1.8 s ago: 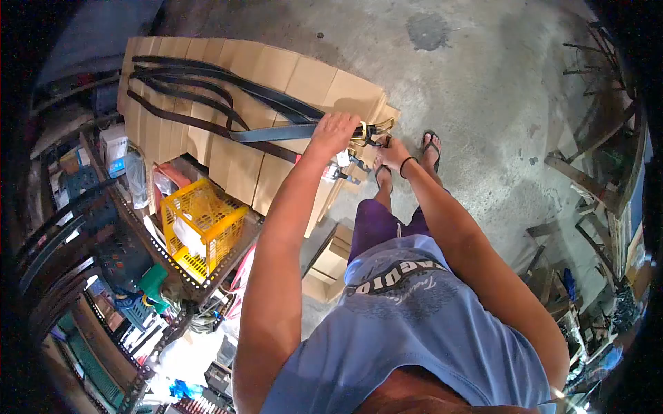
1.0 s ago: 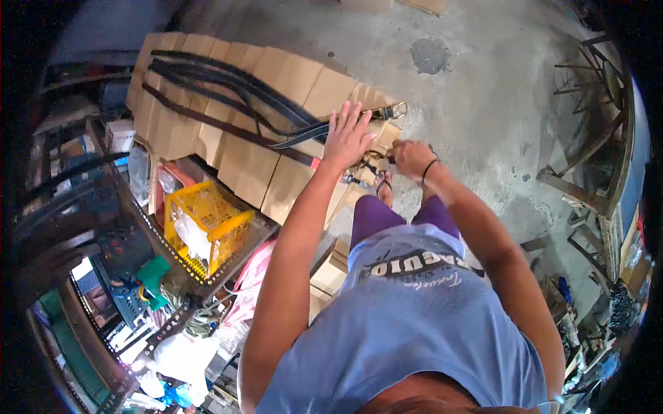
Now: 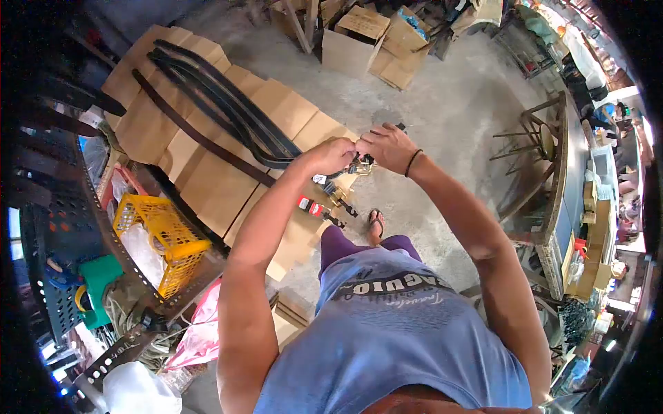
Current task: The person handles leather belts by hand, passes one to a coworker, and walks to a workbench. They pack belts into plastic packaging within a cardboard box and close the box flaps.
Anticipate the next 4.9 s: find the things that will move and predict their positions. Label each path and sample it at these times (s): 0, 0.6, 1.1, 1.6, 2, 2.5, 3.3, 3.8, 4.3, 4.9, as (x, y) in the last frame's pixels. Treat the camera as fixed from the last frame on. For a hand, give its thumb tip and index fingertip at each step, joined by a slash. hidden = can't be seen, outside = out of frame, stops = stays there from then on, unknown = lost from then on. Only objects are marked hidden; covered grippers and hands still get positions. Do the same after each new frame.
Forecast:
black plastic belt hanger hooks: (362, 155) (362, 150) (363, 150) (349, 138) (344, 140) (345, 140) (356, 141) (353, 144) (368, 209) (355, 195)
small black hand tool: (399, 127) (403, 135) (404, 138) (355, 147) (367, 147) (369, 148) (375, 146) (381, 133) (381, 183) (366, 193)
left hand: (351, 157)/(349, 160) (354, 148)/(353, 150) (355, 147)/(361, 145) (343, 127)/(347, 132) (329, 123)/(339, 130) (337, 128)/(342, 139) (357, 146)/(351, 132) (358, 148)/(357, 142) (367, 216)/(365, 211) (350, 197)/(349, 186)
right hand: (369, 154)/(363, 147) (372, 151)/(371, 147) (368, 150)/(369, 145) (358, 146)/(359, 140) (368, 145)/(366, 140) (373, 146)/(371, 142) (374, 145)/(373, 137) (364, 135)/(366, 132) (372, 186)/(375, 186) (358, 202)/(364, 199)

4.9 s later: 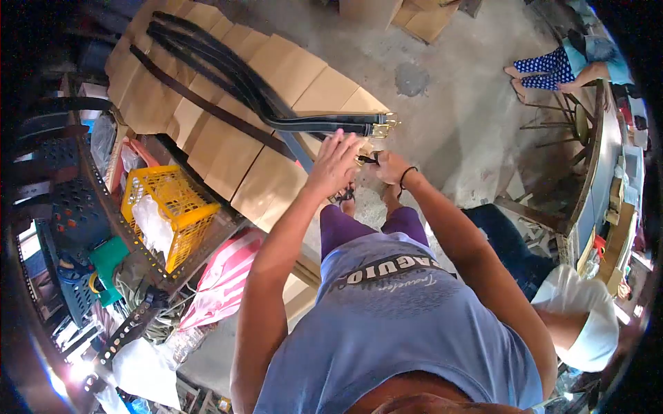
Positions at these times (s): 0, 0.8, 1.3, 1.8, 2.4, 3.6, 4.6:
bundle of black belts with brass buckles: (236, 75) (222, 71) (227, 70) (216, 71) stops
black plastic belt hanger hooks: (365, 159) (382, 132) (384, 117) (370, 91) (374, 105) (354, 107) (341, 173)
small black hand tool: (377, 157) (432, 112) (435, 114) (379, 123) (394, 137) (414, 150) (404, 145)
left hand: (356, 163)/(355, 151) (375, 129)/(370, 132) (377, 120)/(375, 119) (371, 92)/(364, 98) (366, 112)/(368, 106) (368, 105)/(358, 103) (348, 163)/(342, 157)
right hand: (368, 168)/(376, 163) (397, 128)/(383, 123) (394, 123)/(393, 121) (384, 120)/(381, 114) (396, 133)/(391, 123) (380, 149)/(379, 143) (388, 148)/(399, 156)

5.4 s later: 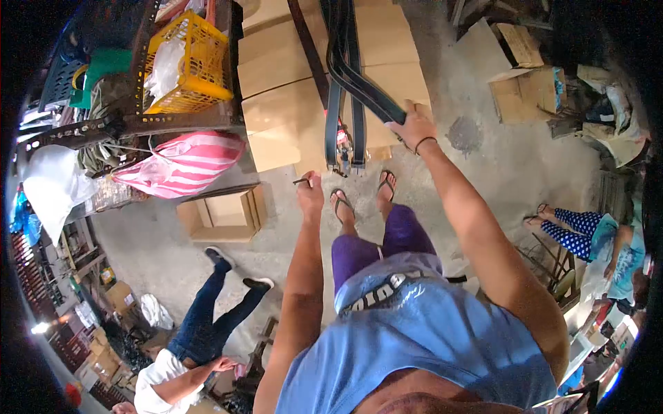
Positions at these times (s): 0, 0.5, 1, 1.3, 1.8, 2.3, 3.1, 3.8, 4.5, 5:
bundle of black belts with brass buckles: (340, 41) (330, 30) outside outside outside outside (176, 348) (174, 358) (202, 397) (202, 397)
black plastic belt hanger hooks: (302, 181) (320, 163) (330, 155) (349, 89) (348, 117) (295, 202) (197, 371) (208, 348) (192, 313) hidden
small black hand tool: hidden hidden hidden (458, 117) (428, 103) (384, 161) (245, 337) (207, 317) hidden hidden
left hand: (316, 173)/(310, 173) (337, 159)/(328, 162) (347, 154)/(346, 160) (364, 84)/(360, 90) (390, 106)/(379, 112) (357, 191)/(335, 170) (184, 371)/(181, 357) (198, 347)/(199, 329) (189, 307)/(196, 302) (199, 324)/(202, 322)
right hand: (391, 121)/(407, 105) (347, 136)/(370, 131) (387, 131)/(398, 123) (431, 124)/(432, 115) (395, 120)/(390, 119) outside (218, 357)/(164, 275) (181, 308)/(198, 320) (191, 301)/(200, 295) (190, 332)/(193, 322)

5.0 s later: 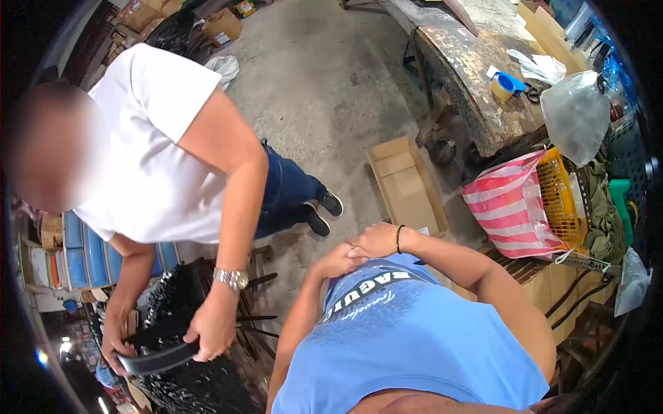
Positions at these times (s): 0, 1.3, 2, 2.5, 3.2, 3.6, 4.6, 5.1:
black plastic belt hanger hooks: hidden (298, 63) (264, 33) (244, 33) hidden hidden hidden hidden
left hand: (364, 263)/(364, 264) (293, 63)/(294, 66) (257, 36)/(259, 39) (240, 35)/(242, 38) (212, 61)/(211, 68) (236, 12)/(234, 15) outside outside
right hand: (352, 255)/(354, 245) (304, 60)/(306, 64) (320, 47)/(324, 46) (338, 28)/(341, 27) (278, 28)/(283, 28) (266, 18)/(272, 19) (288, 41)/(292, 47) (286, 43)/(289, 50)

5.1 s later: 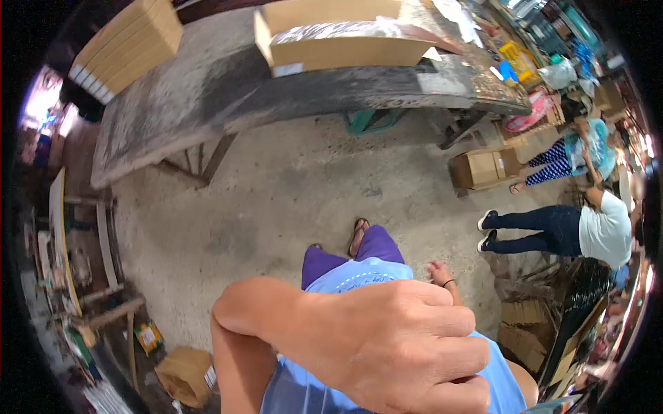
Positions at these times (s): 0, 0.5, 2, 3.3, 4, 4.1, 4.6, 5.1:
left hand: (456, 390)/(465, 379) (489, 81)/(486, 75) (465, 40)/(463, 40) outside outside outside outside outside
right hand: (426, 265)/(427, 262) (453, 214)/(452, 217) (471, 76)/(471, 78) (472, 70)/(474, 71) stops

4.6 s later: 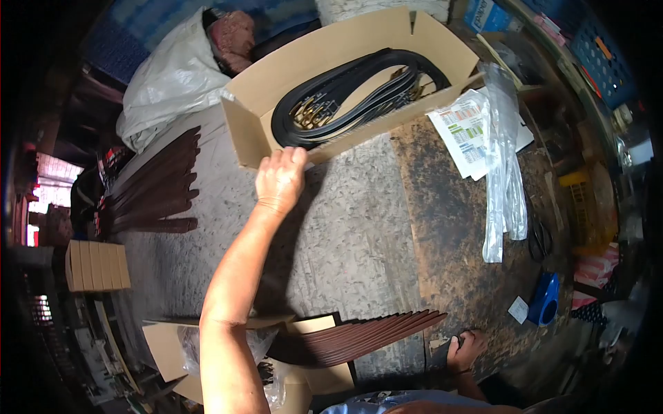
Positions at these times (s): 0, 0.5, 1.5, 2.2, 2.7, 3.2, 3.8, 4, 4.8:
open cardboard box of coiled black belts: (350, 91) (371, 64) hidden (336, 145) stops
bundle of brown belts: (295, 347) (295, 347) (267, 346) (269, 345) (265, 350) (259, 358) (253, 363) (260, 360) (245, 375)
clear plastic bag: (259, 360) (259, 360) (223, 372) (225, 363) (225, 362) (225, 356) (218, 354) (218, 362) (207, 382)
left hand: (298, 163)/(297, 160) (306, 109)/(299, 103) (274, 380)/(267, 370) (280, 365)/(271, 358) (286, 359)/(275, 351) (285, 356)/(278, 343) (278, 357)/(277, 349) (273, 365)/(272, 354) (224, 392)/(222, 387)
right hand: (456, 337)/(465, 335) (455, 340)/(463, 337) (355, 356)/(341, 323) (345, 366)/(329, 331) (348, 382)/(319, 360) outside/(288, 380) (281, 409)/(254, 389) (284, 401)/(262, 386) (256, 403)/(239, 382)

